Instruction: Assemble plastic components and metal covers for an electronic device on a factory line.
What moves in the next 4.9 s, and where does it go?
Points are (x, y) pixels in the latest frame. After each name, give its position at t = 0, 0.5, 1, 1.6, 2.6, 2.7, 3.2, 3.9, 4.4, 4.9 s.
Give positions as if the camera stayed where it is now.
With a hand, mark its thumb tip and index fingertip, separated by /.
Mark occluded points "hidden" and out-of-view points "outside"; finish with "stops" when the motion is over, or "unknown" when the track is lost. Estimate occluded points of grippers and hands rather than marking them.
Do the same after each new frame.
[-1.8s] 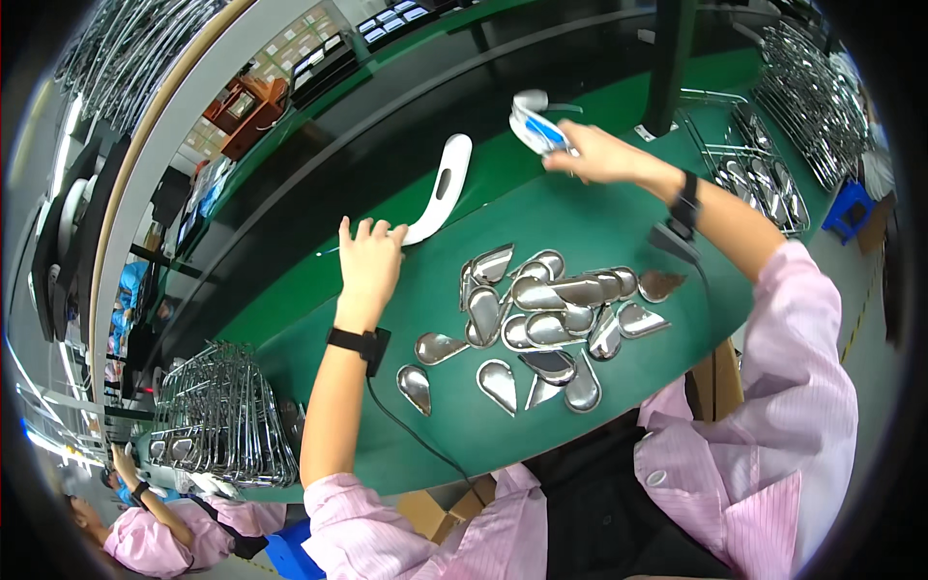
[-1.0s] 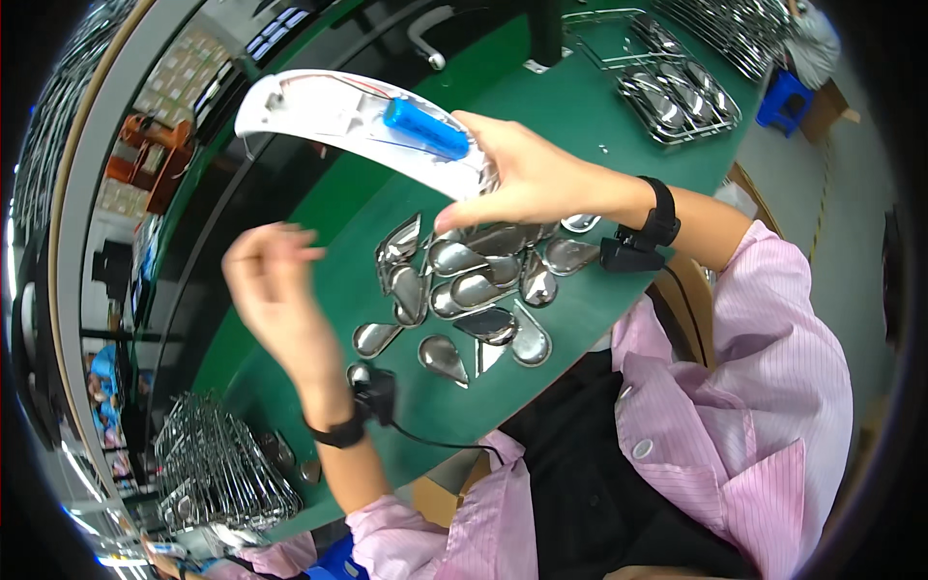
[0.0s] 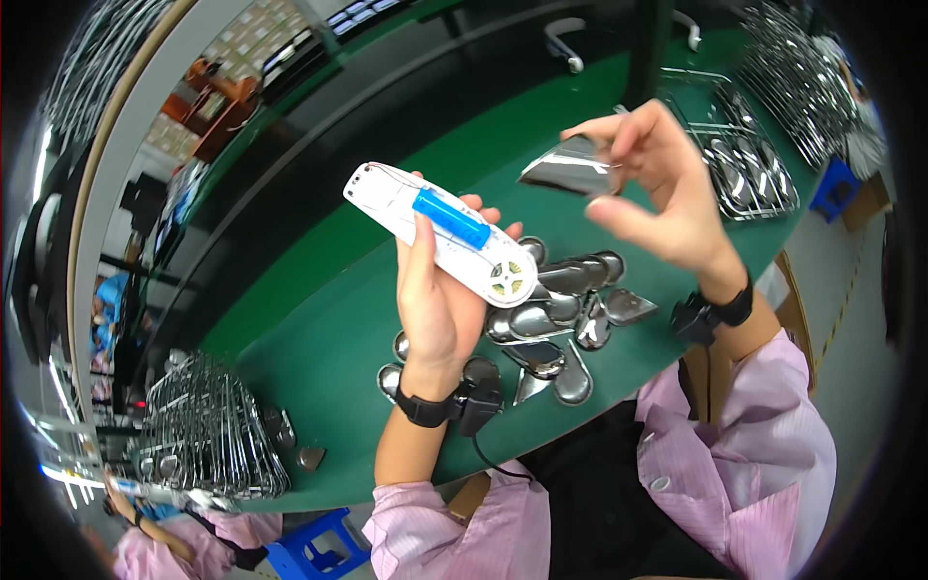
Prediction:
white curved plastic housing with blue battery: (439, 232) (356, 231) (357, 234) (362, 242) (415, 202) (419, 195) (373, 200) (431, 197) stops
teardrop-shaped chrome cover: (574, 170) (431, 244) (440, 247) (470, 267) (464, 301) (464, 303) hidden hidden hidden hidden
left hand: (410, 221)/(429, 178) (379, 237)/(335, 196) (420, 237)/(312, 190) (447, 268)/(363, 172) (367, 243)/(474, 217) (371, 232)/(481, 219) (384, 246)/(374, 218) (320, 429)/(222, 289) (438, 468)/(434, 447) (430, 437)/(427, 423)
right hand: (595, 210)/(612, 144) (452, 278)/(433, 202) (455, 262)/(466, 240) (457, 303)/(462, 292) (463, 308)/(468, 284) (464, 299)/(472, 277) (589, 236)/(578, 214) (876, 288)/(852, 147) unknown

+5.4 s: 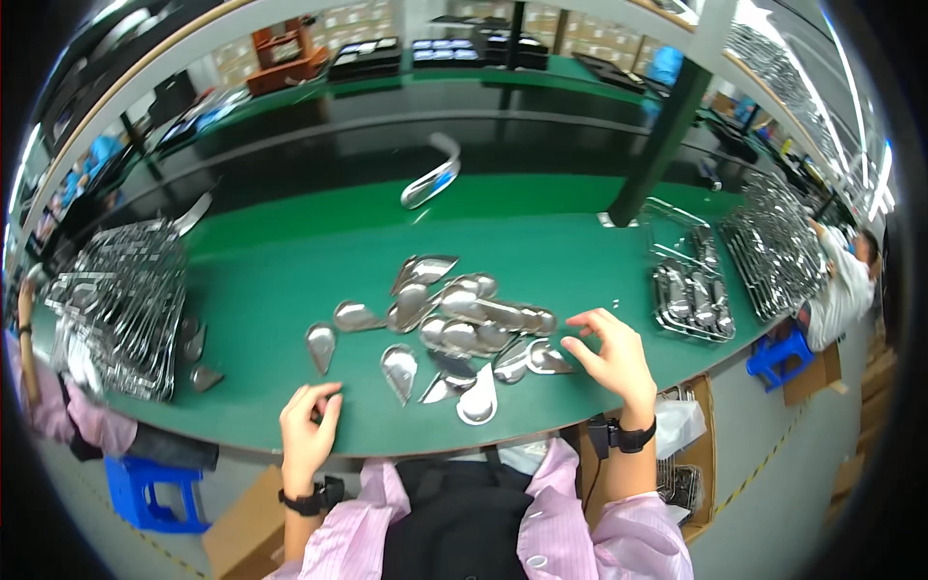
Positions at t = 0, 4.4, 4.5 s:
left hand: (336, 401)/(335, 390) outside/(738, 565) outside/(743, 563)
right hand: (571, 340)/(578, 322) (598, 216)/(590, 195) (602, 197)/(595, 176)

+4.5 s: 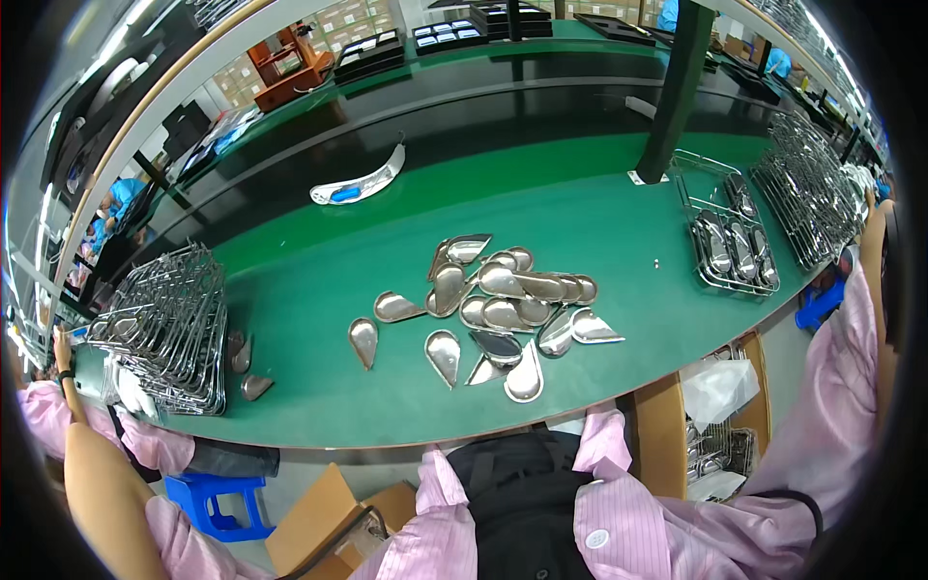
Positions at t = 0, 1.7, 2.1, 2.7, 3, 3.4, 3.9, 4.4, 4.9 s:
white curved plastic housing with blue battery: (365, 184) (365, 184) (365, 184) (504, 153) (488, 132) (417, 149) (398, 178) (390, 178) (401, 180)
teardrop-shaped chrome cover: (583, 290) (583, 290) (583, 290) (583, 287) (620, 244) (572, 129) (446, 194) (452, 208) (457, 211)

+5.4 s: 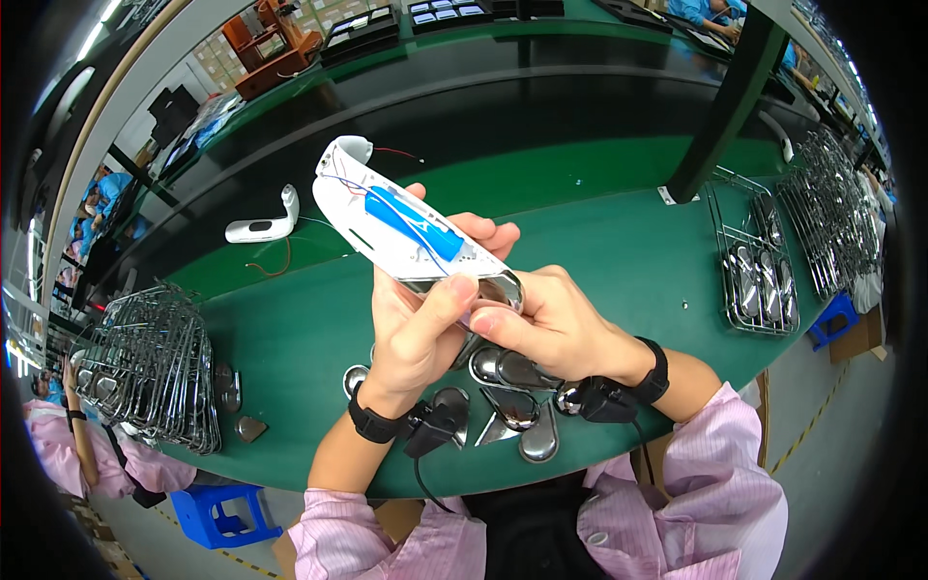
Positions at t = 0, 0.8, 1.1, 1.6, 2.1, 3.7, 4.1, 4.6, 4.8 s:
white curved plastic housing with blue battery: (403, 232) (412, 237) (422, 234) (410, 217) (467, 211) (347, 212) stops
teardrop-shaped chrome cover: (483, 291) (471, 309) (469, 320) (444, 306) (467, 334) hidden hidden hidden hidden
white curved plastic housing with blue battery: (268, 226) (268, 226) (268, 226) (268, 226) (268, 226) (396, 150) (365, 215) (389, 217) (396, 220)
teardrop-shaped chrome cover: hidden hidden hidden hidden hidden (620, 271) (590, 213) (493, 239) (492, 236)
left hand: (465, 281)/(416, 182) (450, 267)/(433, 191) (460, 278)/(444, 196) (374, 241)/(444, 207) (415, 250)/(487, 223) (386, 157)/(389, 151) (320, 201)/(377, 173) (455, 224)/(415, 196) (441, 226)/(420, 200)
right hand: (475, 321)/(471, 315) (495, 286)/(497, 350) (486, 320)/(484, 351) (493, 292)/(507, 288) (480, 322)/(477, 320) (604, 249)/(597, 257) (603, 210)/(564, 185) (504, 282)/(506, 200) (503, 281)/(506, 201)

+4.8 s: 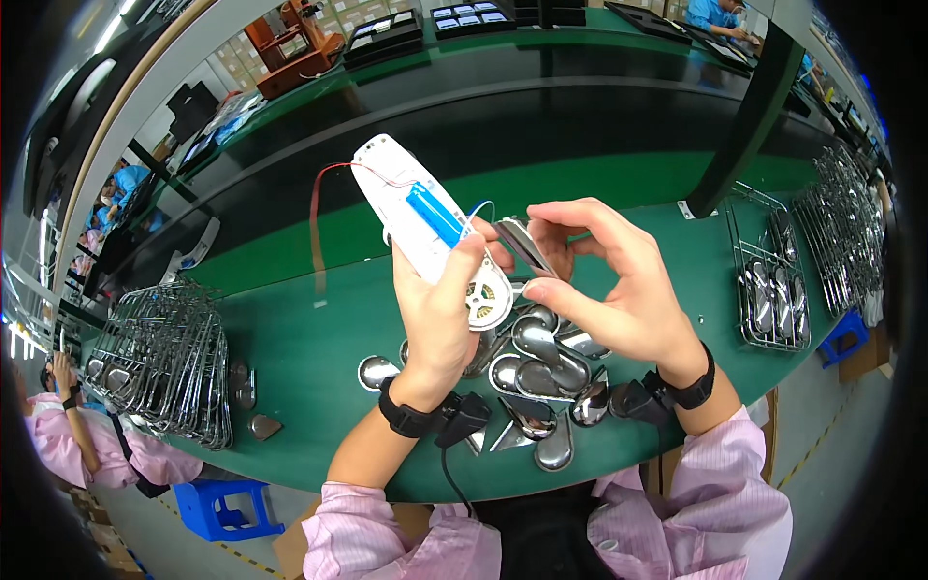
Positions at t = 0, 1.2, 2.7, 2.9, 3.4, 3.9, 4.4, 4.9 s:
white curved plastic housing with blue battery: (428, 228) (437, 228) (438, 227) (457, 207) (507, 196) (515, 201) (520, 217) (549, 230)
teardrop-shaped chrome cover: (525, 248) (496, 287) (520, 301) (528, 296) (517, 319) (514, 319) (526, 327) (523, 316)
left hand: (473, 235)/(452, 208) (419, 247)/(492, 219) (521, 296)/(472, 187) (531, 283)/(491, 186) (463, 239)/(519, 199) (462, 239)/(547, 239) (562, 294)/(540, 224) (555, 306)/(550, 257)
right hand: (533, 292)/(538, 214) (495, 326)/(514, 251) (511, 330)/(521, 337) (520, 324)/(540, 336) (529, 317)/(530, 287) (522, 310)/(524, 300) (651, 176)/(658, 148) (741, 139)/(741, 121)

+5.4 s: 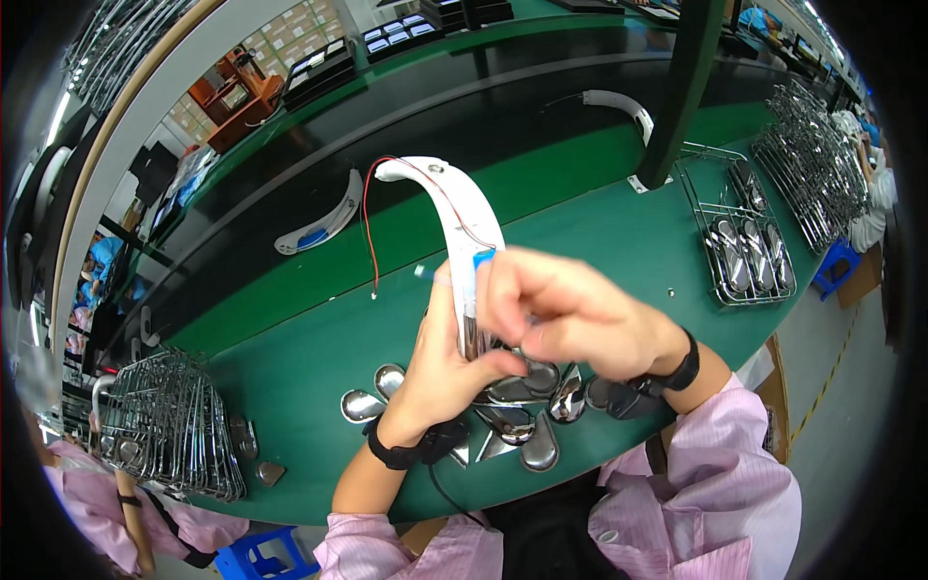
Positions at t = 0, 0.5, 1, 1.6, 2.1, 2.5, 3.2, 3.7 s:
white curved plastic housing with blue battery: (471, 239) (489, 243) (565, 361) (500, 250) (506, 247) (515, 248) (538, 236) (541, 230)
teardrop-shaped chrome cover: (477, 339) (492, 355) hidden hidden hidden hidden hidden hidden
left hand: (532, 363)/(475, 248) (469, 295)/(488, 253) (550, 404)/(552, 334) (471, 338)/(511, 276) (490, 348)/(505, 279) (500, 358)/(503, 283) (534, 358)/(514, 272) (533, 357)/(521, 274)
right hand: (526, 348)/(512, 331) (524, 350)/(541, 337) (533, 288)/(516, 264) (595, 199)/(606, 209) (586, 222)/(597, 226) (595, 198)/(609, 213) (563, 196)/(580, 192) (575, 195)/(595, 201)

